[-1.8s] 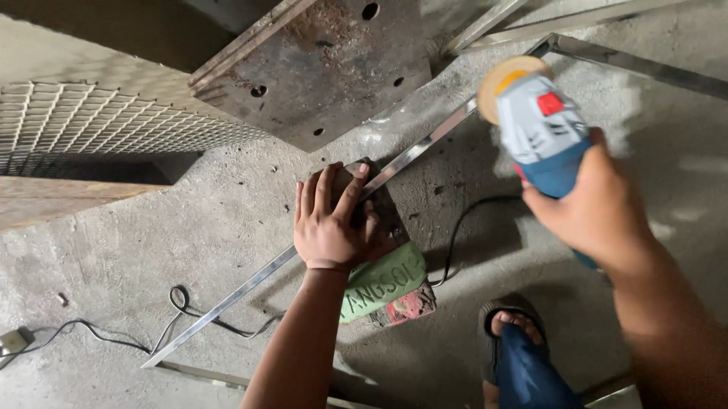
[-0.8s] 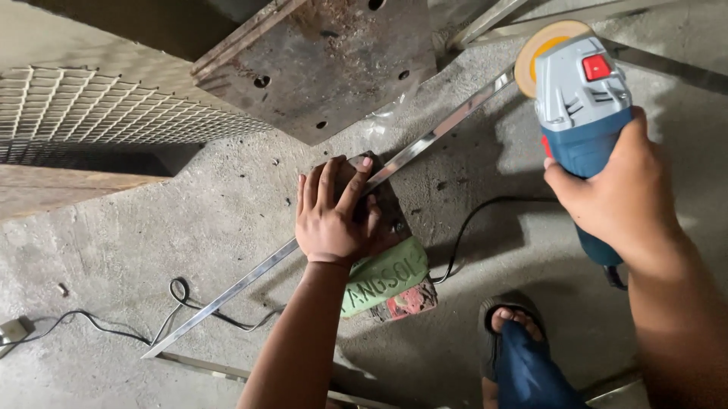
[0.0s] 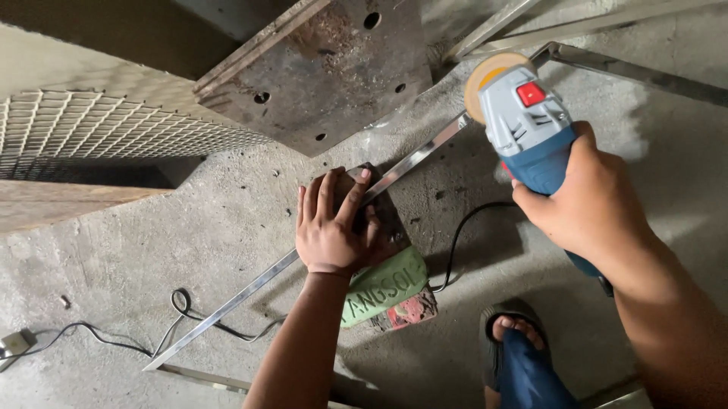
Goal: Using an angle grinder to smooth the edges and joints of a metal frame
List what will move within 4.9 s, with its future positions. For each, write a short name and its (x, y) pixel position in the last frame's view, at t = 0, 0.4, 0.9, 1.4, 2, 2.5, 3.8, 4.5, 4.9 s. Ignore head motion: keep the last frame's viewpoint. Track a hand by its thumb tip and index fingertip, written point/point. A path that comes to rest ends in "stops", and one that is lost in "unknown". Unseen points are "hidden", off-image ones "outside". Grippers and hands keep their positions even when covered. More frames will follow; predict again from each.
blue and grey angle grinder: (535, 150) (555, 129) (556, 127) (491, 180) (482, 180) (539, 141) (477, 170) (485, 167) (570, 117)
right hand: (518, 186)/(566, 151) (531, 170)/(580, 137) (527, 167)/(581, 135) (489, 213)/(522, 175) (487, 213)/(511, 178) (523, 178)/(579, 151) (481, 207)/(510, 166) (487, 207)/(521, 166) (548, 155)/(611, 127)

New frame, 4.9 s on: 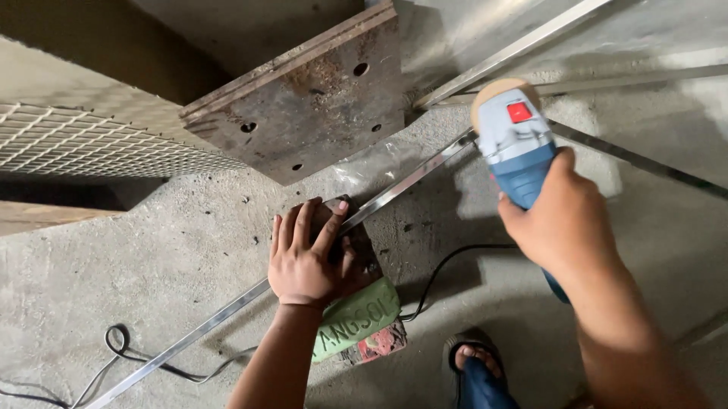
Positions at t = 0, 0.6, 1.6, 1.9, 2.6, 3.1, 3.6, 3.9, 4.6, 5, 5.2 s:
blue and grey angle grinder: (521, 165) (442, 208) (485, 179) (523, 159) (527, 168) (453, 220) (528, 194) (491, 191) (487, 196) (462, 214) (444, 234)
right hand: (503, 196)/(553, 176) (449, 243)/(474, 208) (473, 215)/(510, 191) (497, 190)/(547, 174) (506, 194)/(553, 166) (452, 244)/(481, 209) (505, 221)/(550, 191) (483, 225)/(519, 189) (480, 231)/(514, 197) (460, 251)/(490, 215) (445, 266)/(471, 228)

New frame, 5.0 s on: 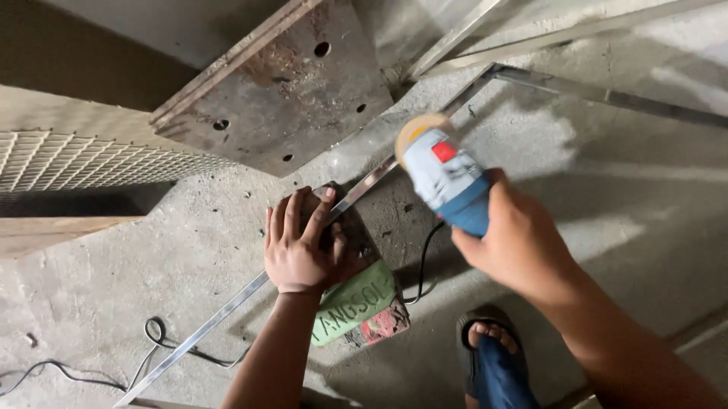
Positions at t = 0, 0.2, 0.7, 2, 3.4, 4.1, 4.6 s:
blue and grey angle grinder: (455, 193) (438, 215) (429, 213) (537, 123) (428, 202) (418, 208) (498, 166)
right hand: (455, 231)/(485, 191) (441, 248)/(467, 207) (436, 244)/(455, 210) (508, 150)/(568, 126) (422, 236)/(452, 199) (420, 244)/(447, 203) (477, 201)/(525, 165)

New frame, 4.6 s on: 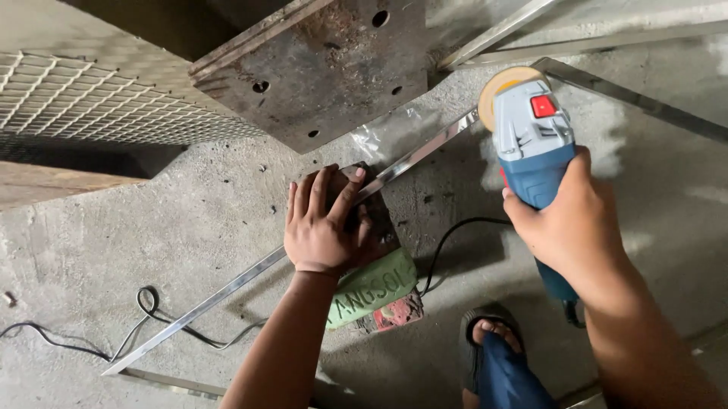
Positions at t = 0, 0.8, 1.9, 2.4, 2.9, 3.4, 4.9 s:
blue and grey angle grinder: (537, 162) (575, 141) (586, 126) (594, 122) (629, 117) (555, 131) (466, 206)
right hand: (511, 195)/(565, 164) (537, 168)/(582, 150) (548, 149)/(612, 127) (553, 146)/(627, 123) (578, 137)/(649, 126) (525, 162)/(572, 136) (455, 238)/(493, 206)

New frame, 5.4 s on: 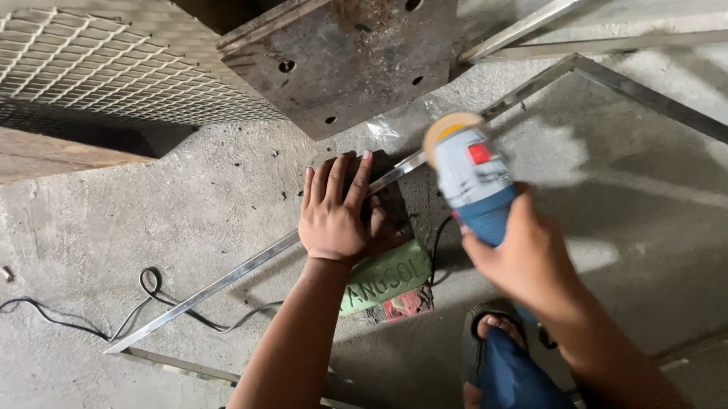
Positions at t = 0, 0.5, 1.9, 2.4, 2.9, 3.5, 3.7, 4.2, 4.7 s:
blue and grey angle grinder: (480, 199) (472, 195) (690, 297) (620, 276) (568, 252) (533, 258) (536, 256) (529, 268) (500, 276)
green polishing compound bar: (384, 277) (384, 277) (384, 277) (384, 277) (384, 277) (384, 277) (384, 277) (378, 263) (393, 253)
steel tube frame: (375, 186) (375, 187) (338, 184) (362, 203) (367, 207) stops
left hand: (373, 201)/(369, 152) (376, 201)/(364, 152) (302, 212)/(291, 226) (317, 248)/(305, 241) (551, 390)/(540, 327) (516, 387)/(492, 318) (431, 339)/(414, 287) (398, 292)/(363, 244) (409, 282)/(376, 241)
right hand: (470, 234)/(510, 203) (466, 231)/(500, 207) (715, 256)/(701, 255) (563, 299)/(575, 295) (517, 283)/(532, 277) (495, 308)/(497, 293) (503, 308)/(507, 273) (517, 324)/(508, 309) (504, 331)/(493, 322)

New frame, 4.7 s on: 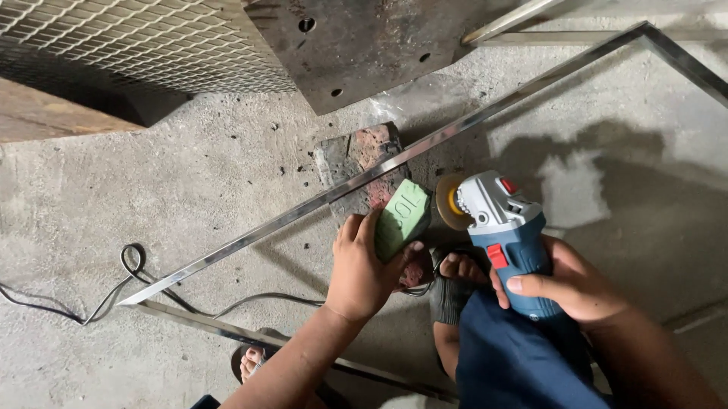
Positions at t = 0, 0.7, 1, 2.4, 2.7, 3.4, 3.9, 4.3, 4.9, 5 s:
blue and grey angle grinder: (506, 236) (508, 234) (511, 228) (511, 183) (491, 182) (499, 178) (499, 178) (542, 166) stops
green polishing compound bar: (399, 219) (406, 208) (406, 211) (397, 252) stops
left hand: (414, 247)/(381, 209) (428, 237)/(386, 203) (423, 241)/(382, 204) (292, 219)/(278, 233) (293, 220)/(277, 234) (290, 228)/(280, 232) (290, 215)/(275, 238) stops
right hand: (511, 286)/(497, 281) (513, 285)/(499, 284) (509, 276)/(500, 264) (486, 209)/(505, 181) (472, 216)/(478, 194) (465, 205)/(494, 189) (480, 207)/(488, 186) (512, 187)/(531, 176) (506, 188)/(537, 166) (509, 189)/(542, 170)

